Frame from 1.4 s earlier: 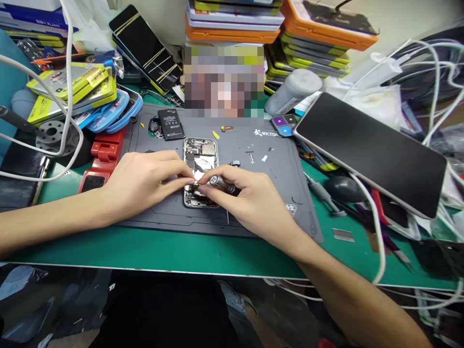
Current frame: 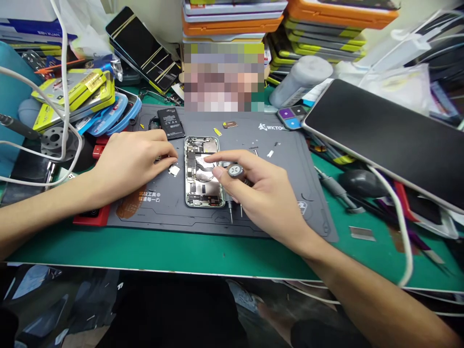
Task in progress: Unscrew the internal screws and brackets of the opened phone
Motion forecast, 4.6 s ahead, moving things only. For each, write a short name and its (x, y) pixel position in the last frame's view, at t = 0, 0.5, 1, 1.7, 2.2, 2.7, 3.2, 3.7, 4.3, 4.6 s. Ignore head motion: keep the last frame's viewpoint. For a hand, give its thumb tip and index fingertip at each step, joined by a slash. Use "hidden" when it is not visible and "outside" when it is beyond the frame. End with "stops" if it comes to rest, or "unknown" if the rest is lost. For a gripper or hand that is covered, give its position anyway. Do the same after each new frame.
gray precision screwdriver with black cap: (235, 171) (252, 157) (254, 143) (219, 181) (214, 180) (201, 185) (194, 179) (199, 186) (199, 184) (202, 182)
left hand: (175, 158)/(173, 160) (171, 161)/(176, 161) (178, 157)/(180, 155) (186, 177)/(182, 172) (186, 179)/(180, 173) (185, 178)/(177, 176) (183, 175)/(176, 173) (183, 176)/(177, 174) (185, 178)/(178, 175) (184, 180)/(181, 175)
right hand: (215, 171)/(205, 165) (230, 161)/(224, 141) (240, 157)/(244, 119) (206, 195)/(224, 160) (206, 194)/(222, 164) (197, 197)/(192, 172) (197, 193)/(188, 163) (206, 197)/(191, 171) (209, 195)/(192, 167) (208, 195)/(198, 162)

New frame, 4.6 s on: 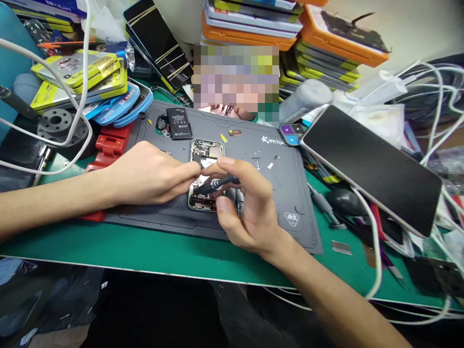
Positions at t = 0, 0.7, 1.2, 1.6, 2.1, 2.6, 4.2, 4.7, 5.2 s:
gray precision screwdriver with black cap: (215, 185) (222, 181) (259, 171) (235, 182) (221, 196) (221, 191) (233, 183) (253, 184) (273, 184)
left hand: (192, 181)/(187, 176) (194, 181)/(192, 171) (193, 183)/(186, 183) (196, 184)/(176, 183) (195, 191)/(190, 187) (193, 196)/(193, 197) unknown
right hand: (216, 198)/(220, 163) (210, 195)/(231, 157) (248, 183)/(306, 138) (226, 197)/(253, 162) (222, 204)/(221, 185) (226, 200)/(224, 179) (221, 196)/(253, 164) (234, 195)/(277, 163) (260, 191)/(257, 163)

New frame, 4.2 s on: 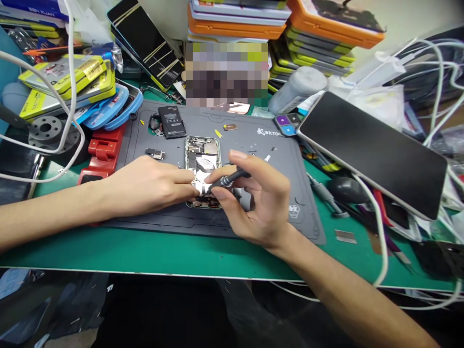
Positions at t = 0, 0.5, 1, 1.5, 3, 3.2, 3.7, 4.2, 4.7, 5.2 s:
gray precision screwdriver with black cap: (226, 180) (245, 180) (266, 179) (225, 181) (256, 149) (259, 150) (260, 153) (262, 154) (269, 172) (258, 175)
right hand: (216, 194)/(242, 160) (228, 192)/(265, 157) (255, 186)/(248, 159) (221, 182)/(210, 171) (247, 163)/(248, 137) (248, 164)/(249, 138) (251, 167)/(252, 141) (248, 168)/(253, 142) (262, 176)/(304, 135) (256, 177)/(281, 140)

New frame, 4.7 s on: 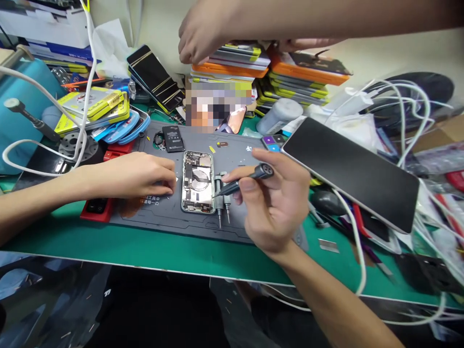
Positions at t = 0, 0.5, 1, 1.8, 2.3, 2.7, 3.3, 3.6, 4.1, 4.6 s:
gray precision screwdriver with black cap: (243, 181) (236, 183) (232, 186) (229, 194) (235, 207) (254, 186) (277, 190) (255, 233) (286, 232) (287, 222)
left hand: (171, 191)/(169, 194) (179, 189)/(178, 192) (184, 199)/(188, 201) (177, 188)/(170, 186) (174, 195)/(169, 199) (169, 189)/(169, 197) (186, 218)/(185, 214) (187, 225)/(184, 218) (183, 198)/(184, 198) (169, 190)/(167, 188)
right hand: (241, 184)/(260, 156) (237, 185)/(247, 158) (234, 188)/(243, 160) (224, 200)/(231, 175) (229, 209)/(233, 190) (258, 185)/(271, 160) (263, 188)/(260, 180) (245, 221)/(242, 212) (274, 231)/(295, 203) (265, 223)/(310, 208)

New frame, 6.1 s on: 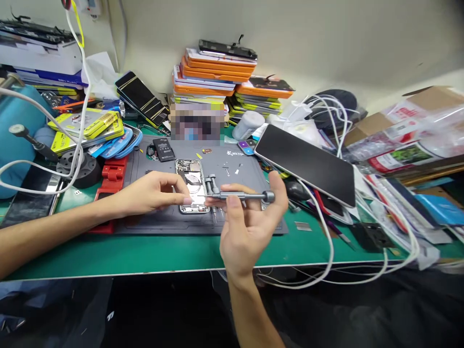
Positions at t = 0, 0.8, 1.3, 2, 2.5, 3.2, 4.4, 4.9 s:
gray precision screwdriver with black cap: (238, 196) (237, 209) (235, 208) (230, 204) (230, 204) (233, 204) (211, 191) (210, 191)
left hand: (194, 200)/(185, 201) (191, 202)/(197, 206) (191, 203)/(200, 206) (191, 207)/(198, 209) (193, 210)/(200, 210) (195, 212)/(201, 207) (182, 199)/(182, 200) (182, 200)/(183, 201)
right hand: (234, 199)/(275, 174) (225, 212)/(261, 196) (222, 211)/(261, 193) (225, 208)/(253, 187) (228, 207)/(253, 185) (232, 207)/(255, 184) (199, 203)/(214, 177) (200, 202)/(213, 175)

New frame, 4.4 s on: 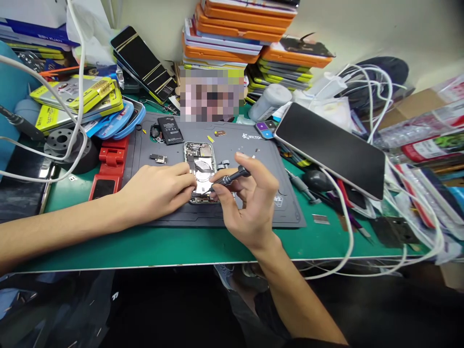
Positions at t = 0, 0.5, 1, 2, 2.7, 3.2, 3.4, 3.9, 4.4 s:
right hand: (211, 192)/(237, 161) (211, 192)/(235, 160) (228, 186)/(238, 156) (233, 186)/(238, 157) (231, 187)/(236, 157) (231, 188)/(235, 161) (227, 188)/(233, 163) (225, 188)/(232, 163) (222, 188)/(231, 163)

